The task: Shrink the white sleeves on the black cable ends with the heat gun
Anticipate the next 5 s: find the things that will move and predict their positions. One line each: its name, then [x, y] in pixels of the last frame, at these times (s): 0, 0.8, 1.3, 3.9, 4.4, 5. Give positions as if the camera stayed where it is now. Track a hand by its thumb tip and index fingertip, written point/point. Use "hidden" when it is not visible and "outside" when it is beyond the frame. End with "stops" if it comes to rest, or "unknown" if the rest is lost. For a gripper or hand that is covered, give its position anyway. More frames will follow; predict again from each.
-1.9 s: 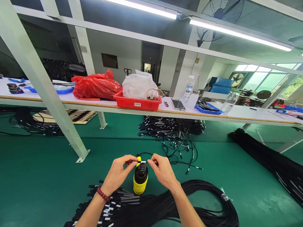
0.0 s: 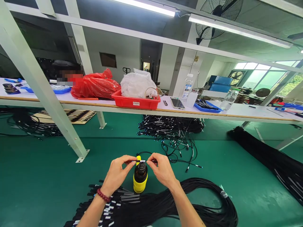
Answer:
right hand: [149, 161]/[148, 165] [148, 163]/[147, 166] [149, 162]/[148, 165] [165, 185]/[167, 186] [158, 200]/[153, 194] [151, 182]/[146, 184]

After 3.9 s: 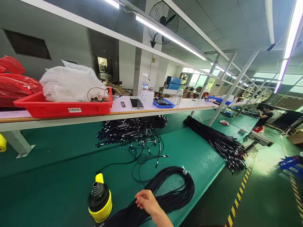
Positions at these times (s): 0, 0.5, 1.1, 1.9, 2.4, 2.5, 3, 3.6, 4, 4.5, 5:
black cable with white sleeve: hidden hidden outside [90, 203] [94, 189] stops
right hand: [134, 197]/[137, 197] outside/[113, 224] [104, 214]/[99, 220] [99, 196]/[104, 200] [102, 184]/[106, 187] [102, 184]/[106, 187] [102, 184]/[105, 186] [105, 182]/[101, 188] [106, 182]/[102, 186] stops

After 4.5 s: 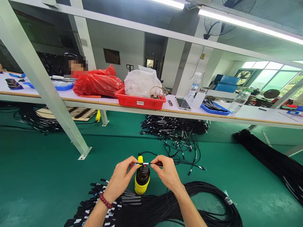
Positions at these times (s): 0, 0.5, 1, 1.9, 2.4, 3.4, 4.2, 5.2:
left hand: [140, 163]/[137, 169] [140, 163]/[138, 168] [139, 161]/[136, 172] [138, 162]/[139, 165] [140, 162]/[142, 163] [139, 165]/[138, 170] [141, 163]/[140, 166] [139, 161]/[136, 170]
right hand: [153, 165]/[151, 166] [153, 165]/[151, 167] [153, 164]/[152, 169] [151, 164]/[152, 172] [152, 163]/[152, 169] [152, 165]/[154, 174] [151, 163]/[152, 170] [152, 165]/[151, 170]

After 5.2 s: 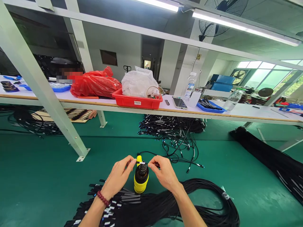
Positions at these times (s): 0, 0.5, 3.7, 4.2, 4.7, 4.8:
black cable with white sleeve: [143, 163] [143, 162] [204, 172] stops
black cable with white sleeve: hidden hidden [95, 215] [141, 183] [143, 172] [143, 170]
left hand: [137, 159]/[135, 168] [138, 160]/[135, 168] [101, 213]/[101, 217] [135, 186]/[136, 188] [136, 174]/[132, 181] [137, 170]/[131, 180]
right hand: [150, 163]/[149, 168] [150, 162]/[150, 167] [153, 208]/[148, 203] [151, 179]/[153, 186] [149, 171]/[153, 175] [149, 168]/[154, 172]

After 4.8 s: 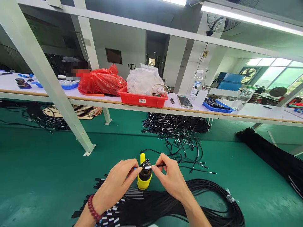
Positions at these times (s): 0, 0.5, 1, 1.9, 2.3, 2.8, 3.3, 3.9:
black cable with white sleeve: [148, 167] [148, 160] stops
left hand: [142, 168]/[136, 176] [143, 156]/[137, 168] [143, 157]/[140, 165] [143, 157]/[138, 168] [143, 158]/[141, 162] [142, 158]/[138, 166] [141, 157]/[140, 163] [142, 158]/[140, 162]
right hand: [153, 166]/[158, 170] [153, 160]/[157, 164] [153, 160]/[156, 162] [155, 159]/[154, 163] stops

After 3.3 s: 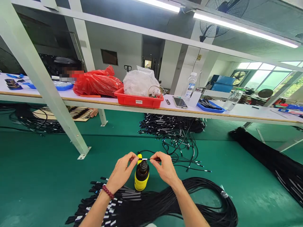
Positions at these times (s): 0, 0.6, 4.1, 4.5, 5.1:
black cable with white sleeve: [144, 159] [144, 159] [153, 151] stops
black cable with white sleeve: hidden hidden hidden [145, 182] [143, 170]
right hand: [152, 160]/[150, 162] [152, 159]/[150, 162] [155, 184]/[156, 180] [152, 185]/[146, 185] [151, 170]/[154, 174]

